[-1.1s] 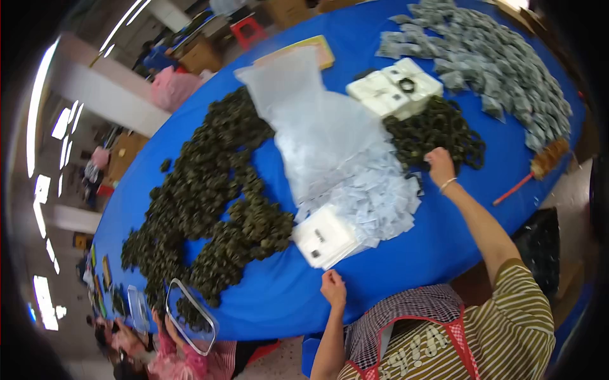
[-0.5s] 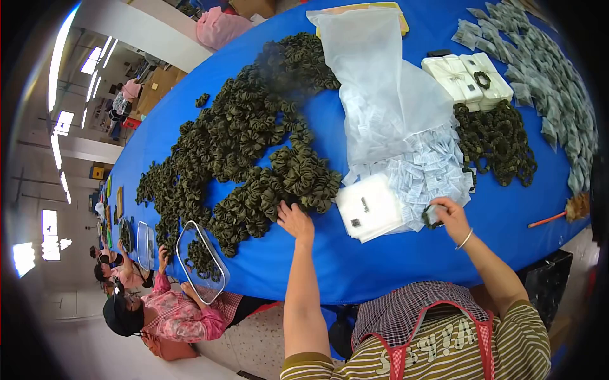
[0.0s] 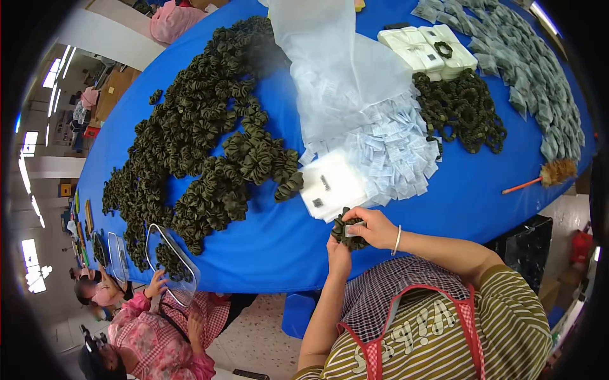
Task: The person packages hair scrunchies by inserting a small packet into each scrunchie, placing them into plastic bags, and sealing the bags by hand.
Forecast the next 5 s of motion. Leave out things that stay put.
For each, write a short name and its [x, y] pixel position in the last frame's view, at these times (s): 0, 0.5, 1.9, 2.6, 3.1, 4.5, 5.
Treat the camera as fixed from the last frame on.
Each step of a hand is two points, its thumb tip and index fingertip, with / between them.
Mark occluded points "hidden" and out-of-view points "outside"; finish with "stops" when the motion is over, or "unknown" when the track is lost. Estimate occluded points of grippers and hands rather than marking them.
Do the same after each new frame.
dark green ruffled scrunchie: [346, 233] [373, 237] [364, 237] [363, 222] [349, 210] [340, 215] [342, 204]
thin dark green scrunchie: [352, 234] [380, 242] [366, 240] [365, 224] [352, 212] [343, 218] [345, 207]
small white packet: [353, 230] [385, 231] [363, 232] hidden hidden [351, 218] [351, 210]
small clear plastic bag: hidden hidden [330, 217] [353, 212] [357, 217] [347, 222] [350, 214]
left hand: [345, 228]/[344, 219] [376, 231]/[374, 223] [347, 230]/[347, 230] [356, 234]/[347, 230] [379, 244]/[365, 230] [345, 241]/[355, 239] [349, 232]/[353, 230]
right hand: [349, 231]/[346, 221] [383, 233]/[376, 220] [364, 235]/[357, 207] [366, 211]/[371, 198] [356, 217]/[364, 198] [357, 255]/[354, 254] [371, 248]/[372, 248]

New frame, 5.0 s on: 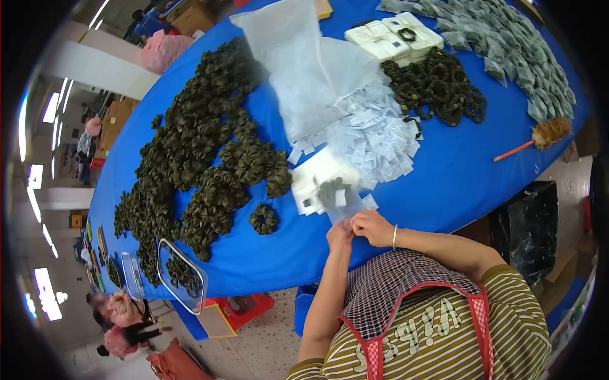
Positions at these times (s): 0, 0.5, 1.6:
dark green ruffled scrunchie: [331, 193] [348, 192] [357, 219]
thin dark green scrunchie: [334, 196] [350, 196] [360, 221]
small white packet: [341, 198] [354, 199] [369, 223]
small clear plastic bag: [340, 201] [358, 205] [360, 219]
left hand: [341, 220]/[346, 217] [351, 228]/[348, 225] [348, 236]/[348, 238]
right hand: [361, 229]/[362, 229] [534, 245]/[533, 245] [370, 217]/[371, 216]

